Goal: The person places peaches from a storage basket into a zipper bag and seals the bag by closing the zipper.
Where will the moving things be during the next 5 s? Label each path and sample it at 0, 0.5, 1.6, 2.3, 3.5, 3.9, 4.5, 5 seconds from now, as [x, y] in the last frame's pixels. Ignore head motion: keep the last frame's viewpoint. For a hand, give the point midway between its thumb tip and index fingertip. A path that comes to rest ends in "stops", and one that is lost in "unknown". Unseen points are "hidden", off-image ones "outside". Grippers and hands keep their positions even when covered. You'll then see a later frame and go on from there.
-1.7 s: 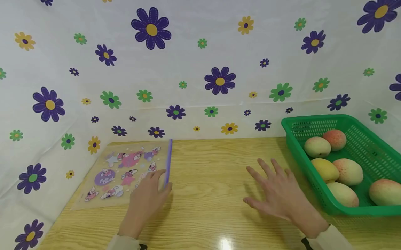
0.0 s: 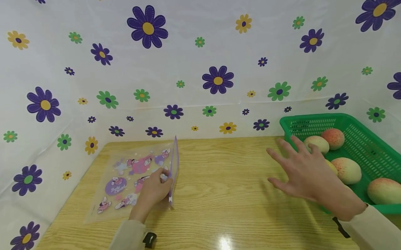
clear zipper bag with purple cartoon print: [135, 180] [139, 178] [165, 180] [199, 176] [211, 173] [215, 178] [205, 181] [197, 178]
left hand: [166, 174] [170, 173] [198, 170] [232, 176] [219, 163] [207, 154] [194, 156] [192, 158]
right hand: [258, 162] [270, 156] [268, 152] [250, 153] [244, 156] [237, 166] [228, 164] [238, 162]

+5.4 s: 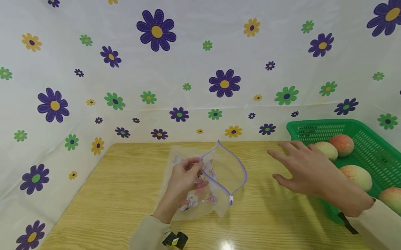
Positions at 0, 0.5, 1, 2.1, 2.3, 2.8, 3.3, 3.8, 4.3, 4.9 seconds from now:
left hand: [196, 159] [200, 160] [199, 160] [205, 155] stops
right hand: [260, 162] [277, 159] [290, 158] [312, 158] [312, 159] [314, 169] [309, 175] [310, 175] [311, 174] [315, 167]

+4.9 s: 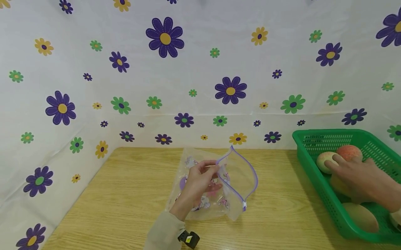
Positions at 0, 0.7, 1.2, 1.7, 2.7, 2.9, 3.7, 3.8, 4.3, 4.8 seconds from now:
yellow peach: [340, 183] [344, 175] [345, 169] [343, 164] [331, 160] [328, 160] [299, 160] [296, 161] [283, 163] [270, 163]
right hand: [322, 177] [328, 167] [332, 169] [327, 169] [311, 166] [307, 166] [281, 164] [278, 165] [266, 167] [255, 166]

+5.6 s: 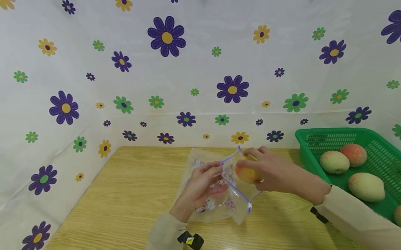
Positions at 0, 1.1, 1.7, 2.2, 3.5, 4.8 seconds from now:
clear zipper bag with purple cartoon print: [218, 185] [216, 185] [209, 184] [208, 183] [216, 177] [220, 178]
yellow peach: [249, 171] [247, 180] [239, 182] [212, 188] stops
left hand: [215, 162] [205, 157] [203, 156] [202, 156] [201, 153] [206, 157]
right hand: [236, 173] [234, 182] [228, 179] [227, 182] [234, 165] [270, 166]

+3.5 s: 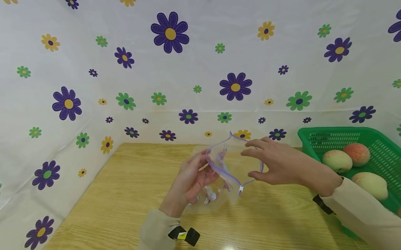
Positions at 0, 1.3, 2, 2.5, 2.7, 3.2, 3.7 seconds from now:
right hand: [237, 163] [273, 165] [289, 160] [306, 159] [311, 159] [324, 159] [333, 163]

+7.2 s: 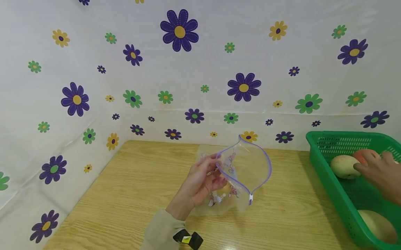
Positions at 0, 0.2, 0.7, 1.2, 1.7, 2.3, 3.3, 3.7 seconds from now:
pale peach with pink blush: [377, 182] [375, 176] [373, 171] [367, 164] [360, 160] [346, 159] [312, 153] [299, 153]
right hand: [357, 169] [358, 164] [356, 161] [351, 162] [341, 161] [328, 162] [291, 161] [279, 158]

